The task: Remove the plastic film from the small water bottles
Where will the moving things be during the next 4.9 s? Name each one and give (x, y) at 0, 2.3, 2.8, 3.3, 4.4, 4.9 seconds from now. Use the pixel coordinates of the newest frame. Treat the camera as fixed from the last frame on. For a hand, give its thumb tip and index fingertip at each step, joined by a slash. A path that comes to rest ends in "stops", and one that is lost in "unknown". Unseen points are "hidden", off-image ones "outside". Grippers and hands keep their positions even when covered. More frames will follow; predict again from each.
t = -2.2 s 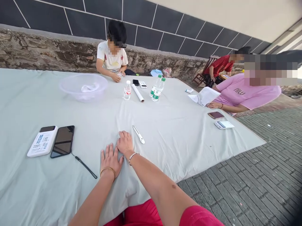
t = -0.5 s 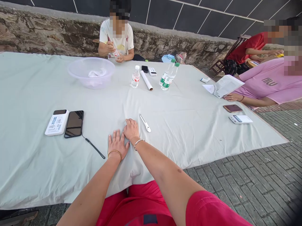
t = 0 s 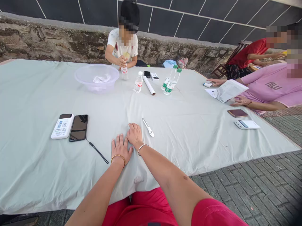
small water bottle with red label: (138, 83) (125, 79) (127, 130) (127, 135) (125, 131) (129, 135)
clear plastic film: hidden hidden (129, 133) (127, 137) (117, 134) (120, 140)
right hand: (130, 130)/(128, 125) (124, 88)/(130, 87) unknown

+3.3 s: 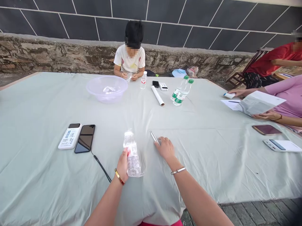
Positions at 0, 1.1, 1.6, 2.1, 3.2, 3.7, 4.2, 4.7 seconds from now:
small water bottle with red label: (132, 156) (128, 150) (133, 155) (136, 152) (137, 148) (137, 147) (145, 149) (153, 131)
clear plastic film: (132, 153) (122, 149) (124, 156) (129, 166) (121, 157) (116, 159) (56, 178) (95, 168)
white utility knife: (155, 138) (159, 139) (157, 143) (163, 150) stops
left hand: (126, 147)/(132, 149) (121, 142)/(128, 150) (126, 146)/(134, 155) (131, 147)/(139, 153) (118, 150)/(116, 157) (99, 153)/(97, 160) (94, 158)/(92, 165) (131, 165)/(125, 173)
right hand: (157, 141)/(159, 139) (159, 140)/(157, 140) (157, 146)/(157, 143) (132, 154)/(138, 142) (132, 156)/(137, 141) (137, 152)/(142, 139) (142, 152)/(148, 138) (146, 135)/(152, 126)

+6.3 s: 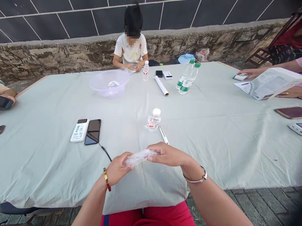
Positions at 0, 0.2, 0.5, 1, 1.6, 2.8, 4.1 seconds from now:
small water bottle with red label: (154, 121) (154, 121) (154, 121) (154, 121) (154, 121) (154, 84) (152, 84)
clear plastic film: (139, 157) (136, 150) (128, 154) (133, 153) (126, 153) (125, 138) hidden
left hand: (135, 171)/(133, 159) (123, 154)/(124, 153) (124, 140)/(122, 140) (127, 144)/(130, 151) (126, 143)/(125, 144) (124, 130)/(123, 136) (109, 76)/(105, 76)
right hand: (148, 157)/(150, 159) (150, 145)/(149, 145) (136, 170)/(134, 165) (138, 144)/(136, 142) (155, 132)/(160, 126) (149, 90)/(155, 89) (139, 144)/(134, 143)

